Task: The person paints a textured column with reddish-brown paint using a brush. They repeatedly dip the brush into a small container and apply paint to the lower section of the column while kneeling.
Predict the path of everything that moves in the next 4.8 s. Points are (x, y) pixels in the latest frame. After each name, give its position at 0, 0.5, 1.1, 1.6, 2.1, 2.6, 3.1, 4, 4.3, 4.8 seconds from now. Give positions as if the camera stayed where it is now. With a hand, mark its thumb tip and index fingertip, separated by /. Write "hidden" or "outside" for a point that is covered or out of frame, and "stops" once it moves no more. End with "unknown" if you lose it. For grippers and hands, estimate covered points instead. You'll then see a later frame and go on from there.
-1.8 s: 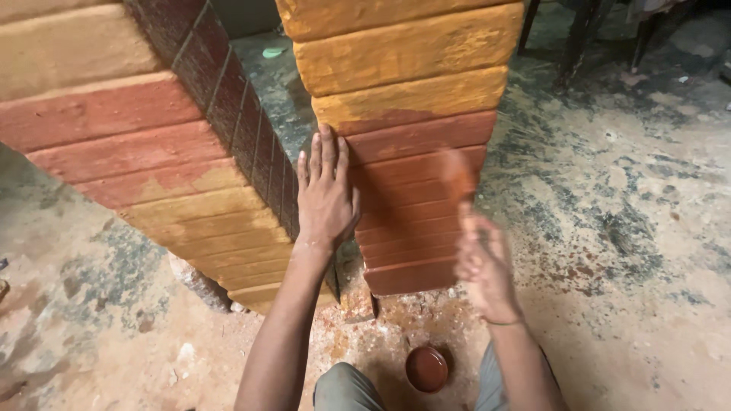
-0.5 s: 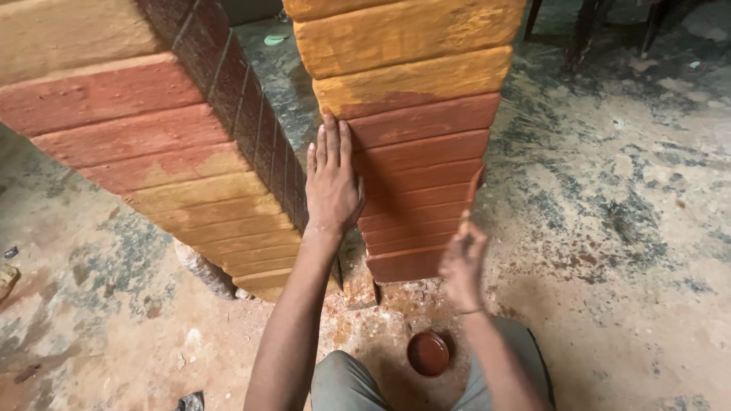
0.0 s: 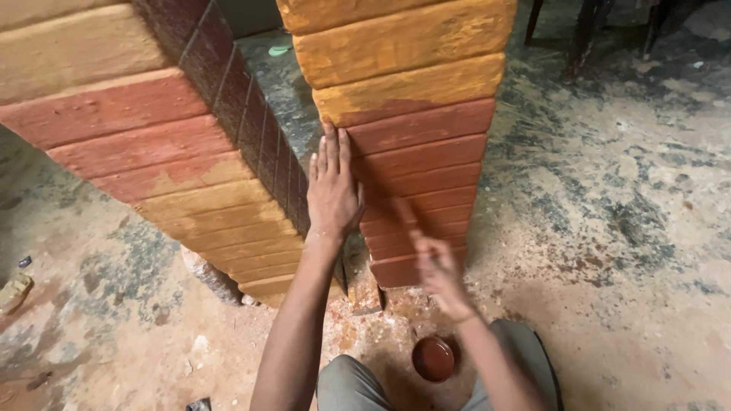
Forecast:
wide paintbrush with reddish-brown bristles: (411, 226) (457, 216) (530, 224) (382, 274) (441, 334) (442, 368) (453, 366) (451, 356) (447, 335) (449, 257)
left hand: (354, 181)/(337, 129) (355, 183)/(338, 135) (369, 207)/(352, 168) (369, 209)/(356, 173) (392, 311)/(383, 288) (403, 331)/(396, 305) (393, 329)/(378, 304) outside/(407, 388) outside (362, 391)/(323, 357)
right hand: (424, 256)/(423, 238) (444, 246)/(447, 233) (513, 247)/(520, 235) (387, 284)/(386, 273) (476, 354)/(463, 341) (456, 380)/(439, 369) (482, 385)/(475, 376) (472, 380)/(467, 373) (473, 368)/(464, 362) (478, 282)/(464, 278)

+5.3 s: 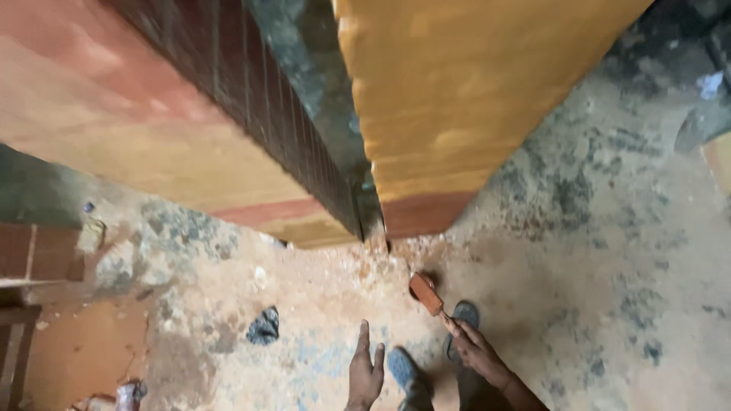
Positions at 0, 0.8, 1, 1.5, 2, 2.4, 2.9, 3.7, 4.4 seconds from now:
wide paintbrush with reddish-brown bristles: (434, 304) (544, 268) (495, 259) (368, 270) (529, 282) (385, 277) (499, 277) (412, 274) (402, 280)
left hand: (379, 344)/(362, 322) (363, 244)/(352, 213) (359, 246)/(357, 217) (313, 250)/(314, 215) (360, 252)/(356, 219) (357, 249)/(360, 219) (361, 256)/(359, 222) (349, 248)/(354, 220) (352, 246)/(356, 219)
right hand: (455, 331)/(445, 323) (549, 318)/(552, 291) (463, 312)/(491, 283) (378, 304)/(375, 290) (523, 318)/(530, 307) (390, 306)/(387, 298) (500, 312)/(500, 302) (417, 301)/(416, 292) (401, 302)/(404, 298)

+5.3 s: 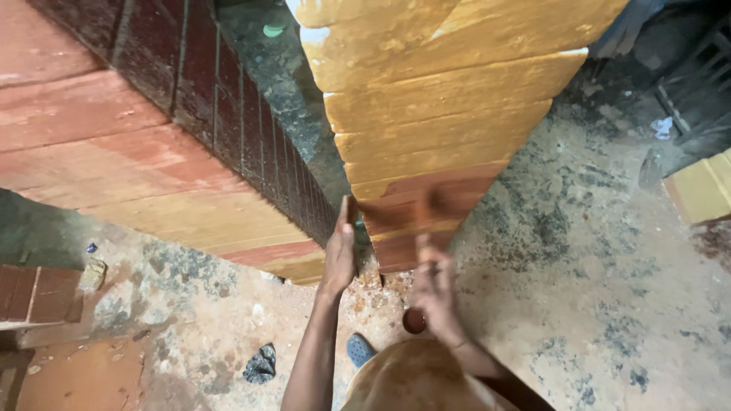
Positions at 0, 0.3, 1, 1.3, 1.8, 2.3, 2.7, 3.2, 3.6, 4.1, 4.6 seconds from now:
wide paintbrush with reddish-brown bristles: (423, 224) (385, 215) (407, 216) (378, 222) (560, 206) (340, 234) (522, 214) (384, 229) (470, 218) (400, 232) (514, 223)
left hand: (346, 225)/(341, 198) (307, 235)/(303, 204) (336, 243)/(322, 199) (295, 248)/(282, 209) (357, 227)/(340, 185) (282, 232)/(276, 193) (341, 223)/(341, 187) (328, 222)/(339, 189) (332, 225)/(341, 190) (341, 227)/(343, 191) (341, 226)/(343, 196)
right hand: (422, 275)/(425, 258) (420, 258)/(409, 239) (422, 263)/(408, 252) (412, 262)/(401, 247) (552, 252)/(556, 237) (379, 273)/(369, 260) (536, 261)/(526, 240) (399, 273)/(392, 259) (489, 260)/(483, 236) (407, 280)/(409, 261) (517, 259)/(519, 243)

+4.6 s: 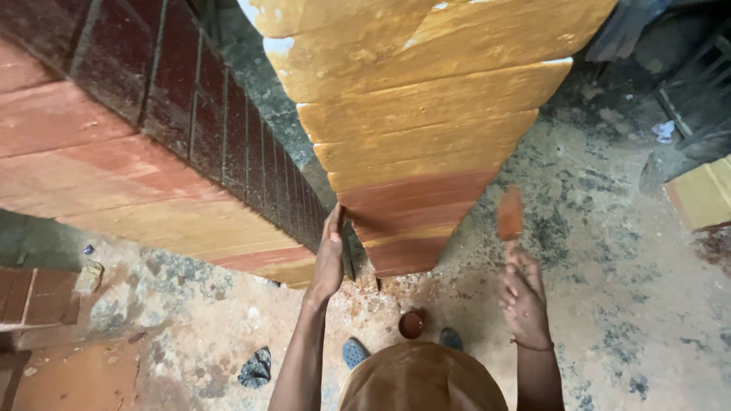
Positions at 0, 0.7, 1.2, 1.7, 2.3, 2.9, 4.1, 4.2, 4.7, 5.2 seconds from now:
wide paintbrush with reddish-brown bristles: (511, 232) (403, 231) (490, 226) (399, 232) (442, 229) (569, 218) (465, 217) (407, 227) (511, 222) (358, 254)
left hand: (332, 235)/(337, 203) (332, 230)/(344, 205) (336, 233)/(338, 203) (323, 230)/(341, 203) (325, 229)/(340, 203) (319, 228)/(342, 202) (329, 233)/(344, 202) (333, 233)/(345, 203) (330, 242)/(342, 214) (311, 247)/(319, 218)
right hand: (513, 269)/(515, 252) (424, 277)/(419, 256) (490, 265)/(490, 251) (419, 275)/(416, 253) (434, 268)/(440, 250) (553, 259)/(559, 246) (456, 260)/(459, 242) (412, 275)/(411, 255) (508, 266)/(511, 248) (377, 296)/(375, 274)

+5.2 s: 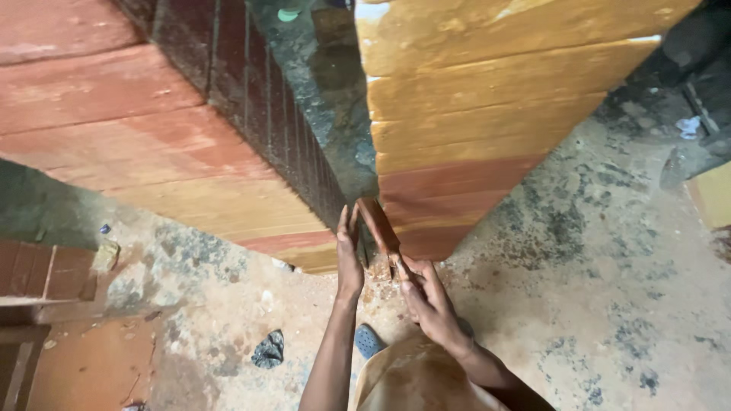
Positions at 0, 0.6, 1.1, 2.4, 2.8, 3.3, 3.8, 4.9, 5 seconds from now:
wide paintbrush with reddish-brown bristles: (386, 241) (407, 259) (416, 216) (421, 250) (513, 188) (494, 228) (552, 183) (498, 217) (486, 241)
left hand: (340, 234)/(343, 205) (339, 231)/(345, 204) (344, 230)/(349, 202) (361, 226)/(364, 197) (401, 222)/(380, 190) (421, 221)/(392, 190) stops
right hand: (406, 284)/(402, 261) (412, 285)/(411, 268) (427, 272)/(429, 250) (428, 277)/(429, 260) (520, 249)/(525, 219) (506, 261)/(503, 242) (560, 223)/(561, 203) (510, 257)/(512, 242) (497, 271)/(497, 258)

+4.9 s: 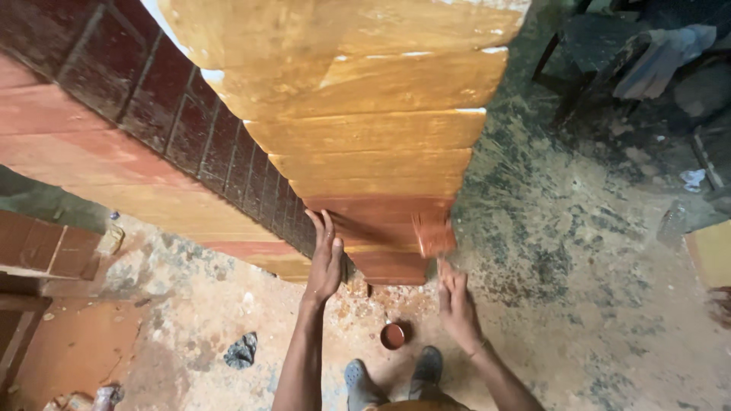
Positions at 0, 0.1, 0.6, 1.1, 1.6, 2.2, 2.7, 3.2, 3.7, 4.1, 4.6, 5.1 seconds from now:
wide paintbrush with reddish-brown bristles: (436, 243) (432, 266) (419, 238) (411, 257) (422, 228) (382, 270) (335, 285) (346, 273) (348, 246) (356, 229) (340, 241) (340, 257)
left hand: (338, 238)/(323, 209) (339, 236)/(323, 208) (325, 248)/(317, 216) (330, 239)/(301, 199) (333, 240)/(307, 198) (340, 267)/(333, 243) (344, 310)/(358, 310) (340, 300)/(354, 304) (339, 280)/(356, 278) (352, 260)/(358, 241) (334, 274)/(339, 249) (337, 283)/(338, 269)
right hand: (442, 285)/(446, 270) (437, 298)/(439, 285) (433, 289)/(437, 263) (411, 294)/(414, 281) (431, 296)/(441, 263) (388, 311)/(393, 292) (407, 294)/(403, 269) (421, 197)/(441, 173) (416, 198)/(433, 173) (413, 199)/(429, 175) stops

